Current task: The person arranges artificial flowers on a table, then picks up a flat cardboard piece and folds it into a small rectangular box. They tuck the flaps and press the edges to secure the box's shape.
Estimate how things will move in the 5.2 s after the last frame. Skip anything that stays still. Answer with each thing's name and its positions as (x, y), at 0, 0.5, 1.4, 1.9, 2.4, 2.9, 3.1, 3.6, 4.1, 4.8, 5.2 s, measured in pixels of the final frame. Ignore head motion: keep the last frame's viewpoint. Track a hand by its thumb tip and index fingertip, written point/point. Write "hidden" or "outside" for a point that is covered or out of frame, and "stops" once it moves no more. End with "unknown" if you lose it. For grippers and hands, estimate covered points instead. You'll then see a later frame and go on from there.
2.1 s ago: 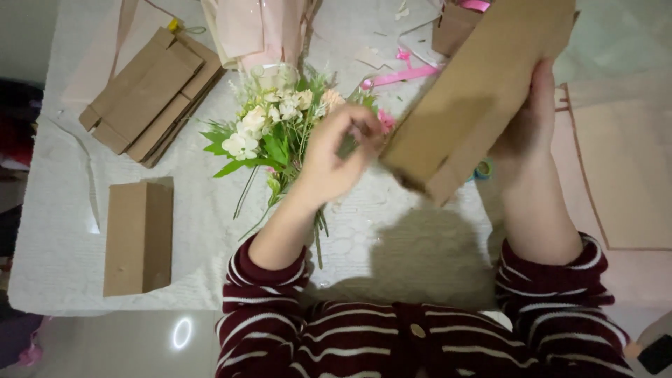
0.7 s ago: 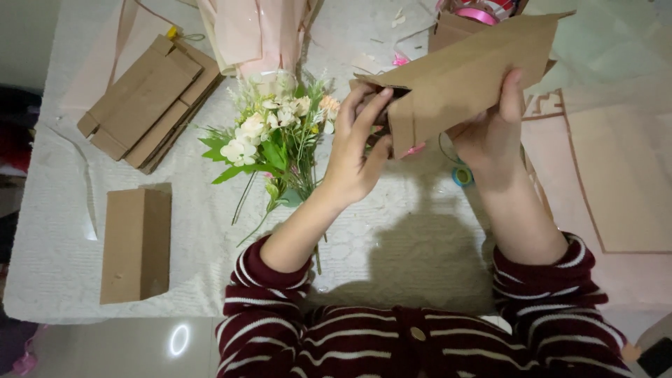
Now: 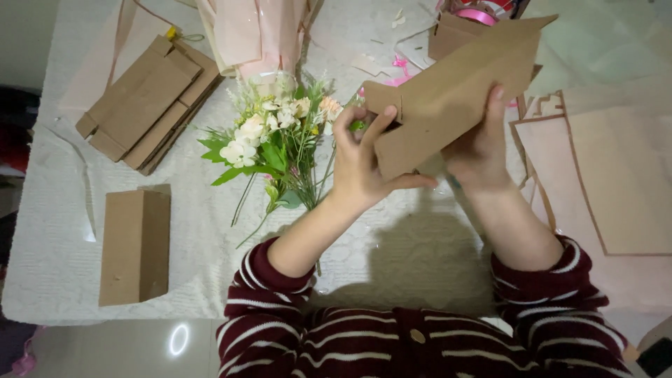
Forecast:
brown cardboard box: (454, 97) (425, 116) (450, 90) (504, 95) (430, 141) (433, 152) (421, 165) (420, 181) (420, 179) (423, 179) (426, 177)
left hand: (430, 184)/(386, 104) (435, 163)/(415, 124) (419, 161)/(377, 101) (416, 193)/(396, 100) (393, 212)/(394, 124) (397, 219)/(418, 143) (377, 223)/(398, 149) (416, 226)/(416, 138) (411, 236)/(403, 158) (422, 229)/(419, 139) (426, 220)/(428, 138)
right hand: (516, 73)/(458, 62) (461, 103)/(410, 101) (494, 86)/(455, 76) (491, 128)/(523, 76) (416, 176)/(453, 99) (423, 194)/(410, 127) (416, 201)/(424, 123) (407, 228)/(411, 136) (426, 191)/(420, 148) (453, 203)/(427, 146) (439, 203)/(424, 116)

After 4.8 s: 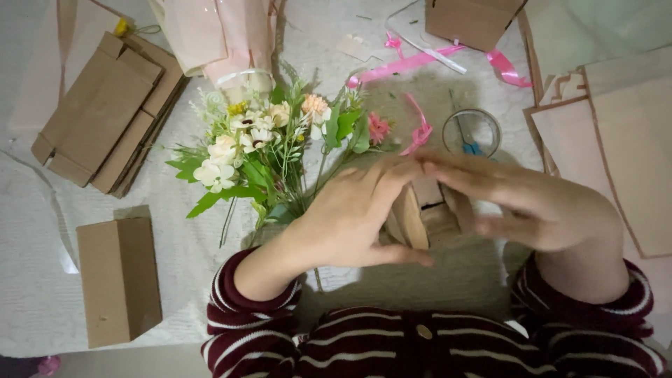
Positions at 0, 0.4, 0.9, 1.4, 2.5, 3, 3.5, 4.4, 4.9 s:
brown cardboard box: (430, 208) (434, 205) (424, 211) (425, 207) (428, 210) (426, 207) (423, 212) (417, 211) (414, 209)
left hand: (433, 265)/(425, 165) (436, 254)/(435, 156) (429, 249)/(424, 178) (434, 249)/(420, 172) (436, 250)/(419, 164) (436, 248)/(421, 171) (427, 253)/(414, 176) (434, 257)/(416, 176) (427, 258)/(405, 179)
right hand: (467, 227)/(435, 174) (451, 233)/(430, 135) (444, 238)/(430, 185) (444, 215)/(430, 212) (439, 233)/(432, 211) (440, 235)/(435, 204) (435, 236)/(433, 207) (427, 206)/(423, 205) (427, 208)/(422, 210)

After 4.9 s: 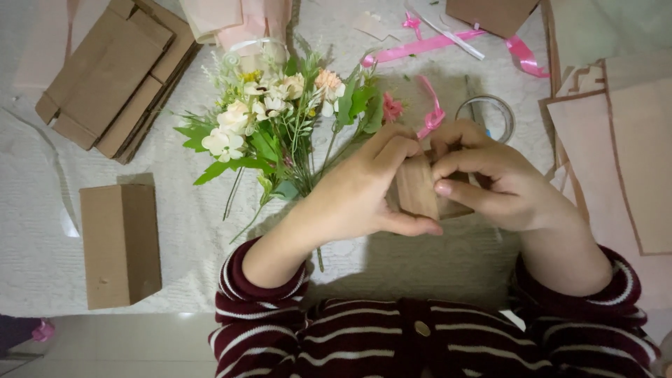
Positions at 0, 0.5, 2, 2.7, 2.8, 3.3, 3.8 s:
left hand: (436, 236)/(420, 155) (438, 241)/(423, 160) (439, 244)/(422, 158) (437, 221)/(417, 158) (437, 222)/(417, 167) (440, 230)/(424, 163) (446, 222)/(430, 158)
right hand: (440, 187)/(434, 190) (439, 205)/(437, 200) (437, 178)/(438, 165) (448, 183)/(435, 152) (448, 188)/(437, 155) (467, 225)/(438, 159) (460, 219)/(430, 150)

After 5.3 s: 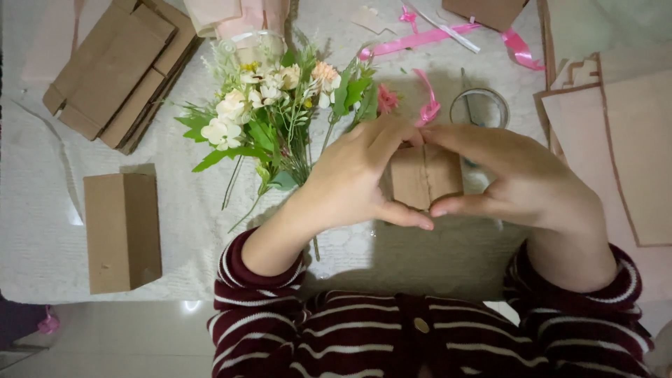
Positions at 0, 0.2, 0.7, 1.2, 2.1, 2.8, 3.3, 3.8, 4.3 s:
left hand: (432, 231)/(419, 137) (425, 225)/(411, 156) (419, 221)/(414, 179) (420, 229)/(409, 183) (423, 186)/(412, 183) (421, 199)/(416, 182) (418, 199)/(417, 182) (408, 176)/(413, 177) (416, 176)/(415, 174)
right hand: (436, 217)/(414, 133) (436, 218)/(434, 145) (430, 213)/(436, 158) (428, 213)/(440, 164) (439, 211)/(444, 172) (439, 206)/(445, 163) (442, 209)/(430, 152) stops

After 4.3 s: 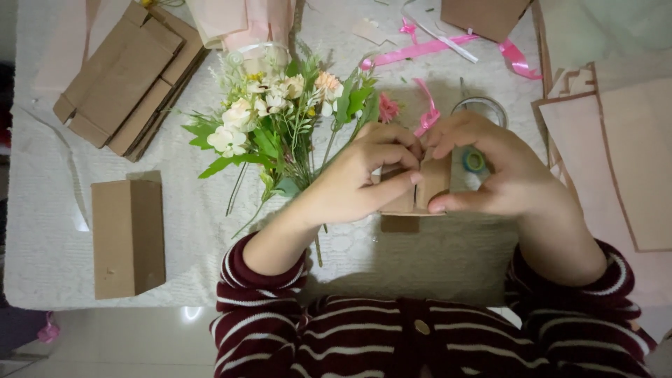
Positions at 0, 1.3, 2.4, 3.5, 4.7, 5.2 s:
brown cardboard box: (418, 186) (421, 198) (411, 133) (415, 140) (418, 139) (431, 161)
left hand: (419, 179)/(417, 178) (424, 200)/(420, 183) (425, 168)/(426, 181) (408, 136)/(412, 128) (406, 135)/(408, 105) (402, 148)/(403, 144)
right hand: (436, 215)/(433, 156) (439, 183)/(435, 157) (446, 172)/(449, 169) (447, 125)/(454, 137) (419, 171)/(434, 102) (402, 226)/(462, 142)

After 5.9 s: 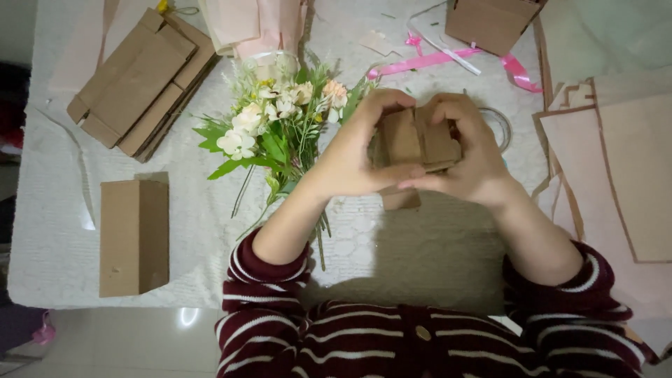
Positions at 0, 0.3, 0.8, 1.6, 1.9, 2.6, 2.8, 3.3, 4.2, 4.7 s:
left hand: (424, 171)/(411, 104) (418, 171)/(412, 112) (411, 166)/(406, 117) (421, 180)/(409, 123) (420, 180)/(412, 119) (419, 174)/(412, 122) (420, 176)/(412, 122) (427, 185)/(418, 119) (419, 180)/(414, 118) (417, 177)/(410, 117)
right hand: (397, 172)/(431, 115) (399, 178)/(432, 120) (416, 184)/(427, 133) (419, 182)/(419, 130) (419, 181)/(420, 130) (420, 176)/(416, 138) (421, 176)/(417, 142) (419, 180)/(416, 130) (410, 176)/(408, 127) (414, 168)/(412, 120)

